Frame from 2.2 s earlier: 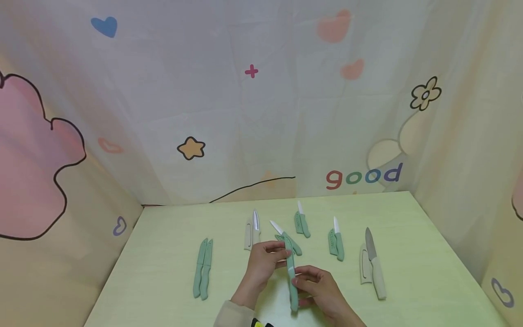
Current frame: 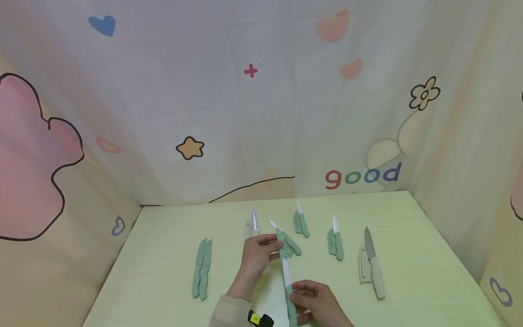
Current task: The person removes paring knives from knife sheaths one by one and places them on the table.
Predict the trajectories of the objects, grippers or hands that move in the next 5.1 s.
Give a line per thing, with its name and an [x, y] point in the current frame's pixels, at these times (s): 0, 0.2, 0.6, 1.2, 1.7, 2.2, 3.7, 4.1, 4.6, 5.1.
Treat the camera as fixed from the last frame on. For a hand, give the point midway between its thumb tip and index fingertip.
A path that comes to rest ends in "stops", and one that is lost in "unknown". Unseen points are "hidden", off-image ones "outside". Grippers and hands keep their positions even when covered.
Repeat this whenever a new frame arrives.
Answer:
green paring knife with white blade: [289, 291] [290, 291] [289, 293] [293, 288] [294, 279] [295, 273] [292, 269] [291, 270] [287, 274] [284, 275]
green plastic knife sheath: [282, 244] [281, 243] [278, 242] [277, 249] [281, 259] [286, 267] [286, 278] [285, 280] [282, 286] [279, 287]
left hand: [282, 236] [281, 235] [279, 233] [278, 239] [281, 245] [286, 253] [287, 266] [286, 267] [282, 271] [278, 272]
right hand: [288, 284] [289, 284] [289, 285] [292, 281] [294, 271] [295, 264] [293, 258] [291, 261] [288, 267] [285, 269]

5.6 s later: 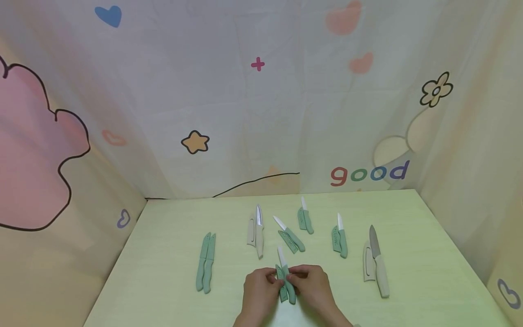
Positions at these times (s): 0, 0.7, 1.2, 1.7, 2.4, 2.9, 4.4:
left hand: [281, 269] [280, 268] [280, 270] [280, 271] [280, 274] [273, 270] [216, 265]
right hand: [287, 266] [286, 266] [286, 268] [285, 270] [286, 270] [288, 265] [225, 263]

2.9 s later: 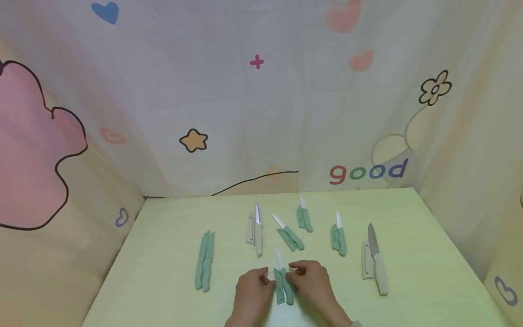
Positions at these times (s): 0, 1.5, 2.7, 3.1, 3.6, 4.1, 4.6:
green paring knife with white blade: [208, 264] [208, 264] [211, 264] [212, 264] [213, 263] [215, 262] [222, 261]
green plastic knife sheath: [210, 245] [210, 245] [213, 246] [214, 245] [216, 245] [214, 241] [219, 238]
left hand: [272, 268] [215, 263] [215, 260] [215, 259] [213, 257] [216, 255] [224, 252]
right hand: [287, 263] [224, 262] [219, 262] [221, 261] [223, 260] [225, 256] [228, 254]

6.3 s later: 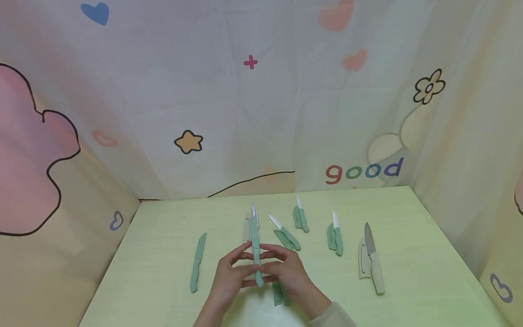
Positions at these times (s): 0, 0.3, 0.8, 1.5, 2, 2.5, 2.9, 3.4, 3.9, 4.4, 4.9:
green paring knife with white blade: [257, 256] [267, 256] [282, 257] [294, 260] stops
green plastic knife sheath: [254, 233] [265, 232] [280, 232] [293, 236] stops
left hand: [258, 247] [267, 247] [281, 248] [293, 251] [295, 252] [293, 252] [293, 251] [290, 234] [293, 229] stops
right hand: [260, 250] [270, 249] [285, 251] [297, 253] [298, 253] [297, 257] stops

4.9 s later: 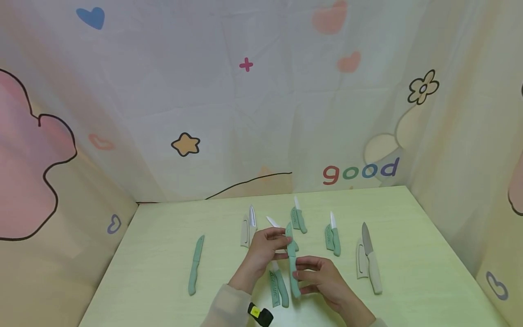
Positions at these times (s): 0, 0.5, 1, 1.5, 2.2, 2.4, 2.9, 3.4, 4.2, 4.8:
green paring knife with white blade: [293, 264] [292, 264] [293, 264] [291, 264] [291, 267] [291, 268] [290, 273] [291, 276] [300, 276] [304, 268]
green plastic knife sheath: [290, 240] [290, 240] [290, 240] [289, 240] [288, 238] [287, 237] [283, 231] [279, 228] [280, 235] [287, 247]
left hand: [289, 230] [289, 229] [289, 229] [287, 229] [287, 228] [286, 226] [283, 222] [279, 219] [280, 227] [287, 236]
right hand: [292, 260] [293, 260] [292, 261] [291, 261] [291, 264] [291, 265] [290, 271] [291, 275] [299, 274] [304, 266]

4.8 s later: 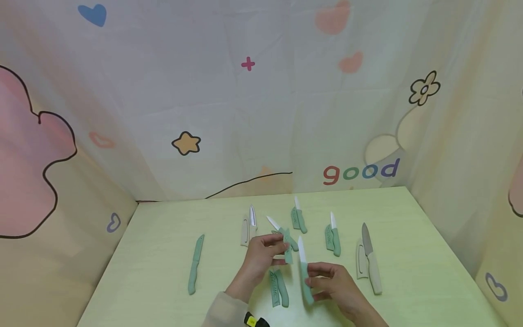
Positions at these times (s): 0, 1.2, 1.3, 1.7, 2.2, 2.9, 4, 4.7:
green paring knife with white blade: [304, 268] [307, 256] [307, 256] [309, 257] [314, 261] [324, 271] [326, 278] [325, 279]
green plastic knife sheath: [288, 247] [300, 264] [300, 264] [303, 267] [308, 271] [320, 281] [322, 287] [322, 288]
left hand: [287, 235] [300, 250] [300, 250] [303, 253] [308, 257] [318, 268] [318, 270] [318, 272]
right hand: [304, 266] [306, 253] [306, 253] [308, 254] [314, 257] [323, 267] [325, 275] [325, 276]

